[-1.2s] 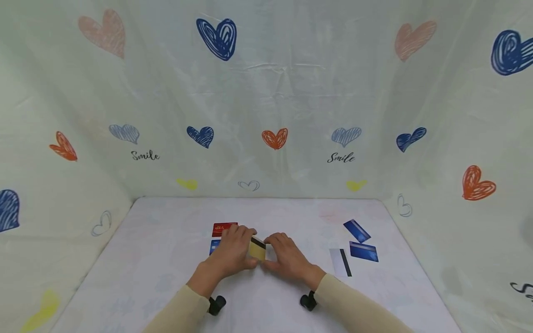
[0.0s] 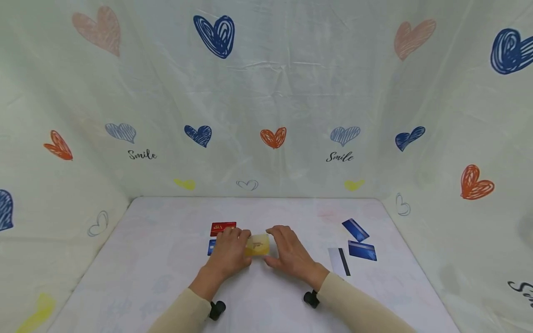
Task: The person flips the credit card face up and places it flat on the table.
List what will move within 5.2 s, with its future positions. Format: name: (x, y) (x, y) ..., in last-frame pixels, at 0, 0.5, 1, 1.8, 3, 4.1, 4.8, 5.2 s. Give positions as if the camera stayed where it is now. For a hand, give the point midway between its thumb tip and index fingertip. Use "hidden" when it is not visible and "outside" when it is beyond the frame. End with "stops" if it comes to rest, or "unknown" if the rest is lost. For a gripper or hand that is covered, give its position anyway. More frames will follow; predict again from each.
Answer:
gold credit card: (257, 245) (261, 248) (261, 243) (259, 243) (252, 227) stops
left hand: (247, 250) (249, 251) (247, 248) (263, 266) (258, 255) (257, 254) (257, 254) (263, 259)
right hand: (262, 248) (266, 249) (267, 245) (267, 258) unknown

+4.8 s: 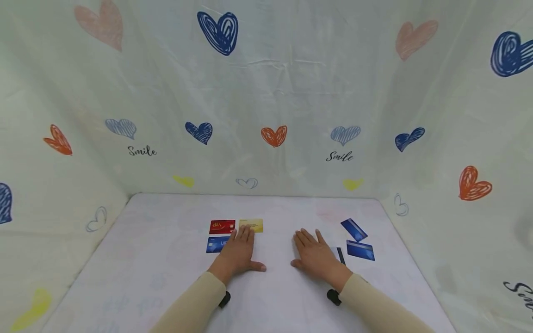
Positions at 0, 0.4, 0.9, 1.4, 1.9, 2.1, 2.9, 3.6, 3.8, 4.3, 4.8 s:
white credit card: (338, 256) (337, 260) (307, 254) (287, 253) (271, 256) (270, 256) (268, 256) (260, 259) stops
left hand: (256, 252) (262, 257) (261, 267) (266, 271) (270, 274) (269, 276) (264, 281) (256, 284) (253, 276) (251, 265) (250, 266)
right hand: (292, 252) (330, 274) (302, 266) (283, 265) (269, 270) (269, 273) (273, 271) (268, 268) (269, 263) stops

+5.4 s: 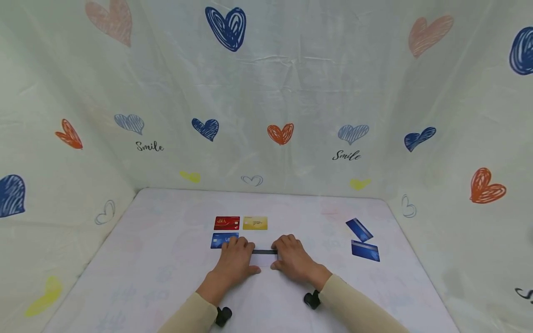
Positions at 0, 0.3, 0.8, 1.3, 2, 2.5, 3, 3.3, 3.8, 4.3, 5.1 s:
white credit card: (263, 258) (263, 259) (263, 255) (263, 252) (267, 250) (264, 249) (262, 249) (263, 251) (265, 253) (260, 245) (257, 240)
left hand: (254, 263) (253, 263) (255, 257) (258, 253) (264, 253) (260, 254) (256, 254) (255, 256) (256, 256) (248, 248) (244, 244)
right hand: (269, 260) (269, 260) (268, 258) (264, 256) (262, 255) (264, 257) (266, 252) (266, 254) (269, 255) (267, 248) (263, 243)

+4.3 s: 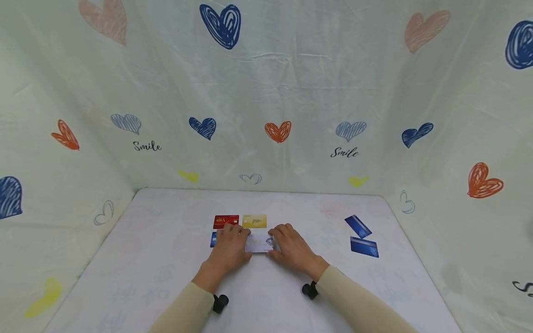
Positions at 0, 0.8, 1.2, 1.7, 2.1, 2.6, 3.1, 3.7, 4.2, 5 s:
blue credit card: (358, 227) (358, 227) (358, 227) (358, 227) (358, 227) (358, 227) (358, 227) (358, 227) (357, 226) (336, 224)
left hand: (247, 246) (243, 242) (243, 242) (242, 242) (249, 252) (254, 257) unknown
right hand: (266, 246) (262, 241) (261, 241) (261, 242) (261, 247) (262, 249) (270, 245) (325, 228) (348, 233) (328, 233)

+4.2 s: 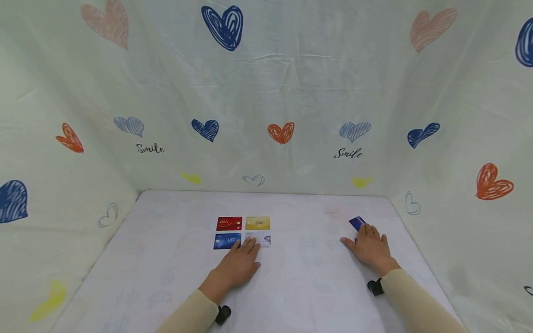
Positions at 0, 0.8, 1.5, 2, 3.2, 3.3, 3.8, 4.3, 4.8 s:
blue credit card: (361, 228) (340, 226) (315, 234) (301, 245) (275, 261) stops
right hand: (353, 235) (332, 235) (310, 247) (297, 261) (288, 265) (287, 264) (281, 264) stops

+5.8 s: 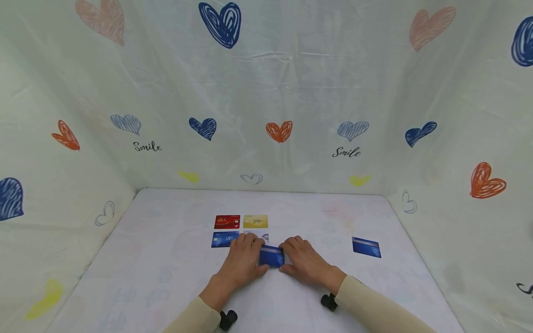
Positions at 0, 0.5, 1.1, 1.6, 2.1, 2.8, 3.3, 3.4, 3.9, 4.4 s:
blue credit card: (271, 256) (272, 254) (273, 252) (274, 252) (269, 250) (274, 253) (282, 250) (284, 250) stops
left hand: (263, 257) (268, 256) (269, 254) (272, 256) (268, 254) (269, 257) (271, 253) (272, 253) stops
right hand: (277, 261) (274, 260) (273, 259) (271, 258) (275, 255) (279, 256) (289, 254) (290, 254) (295, 254) (295, 254)

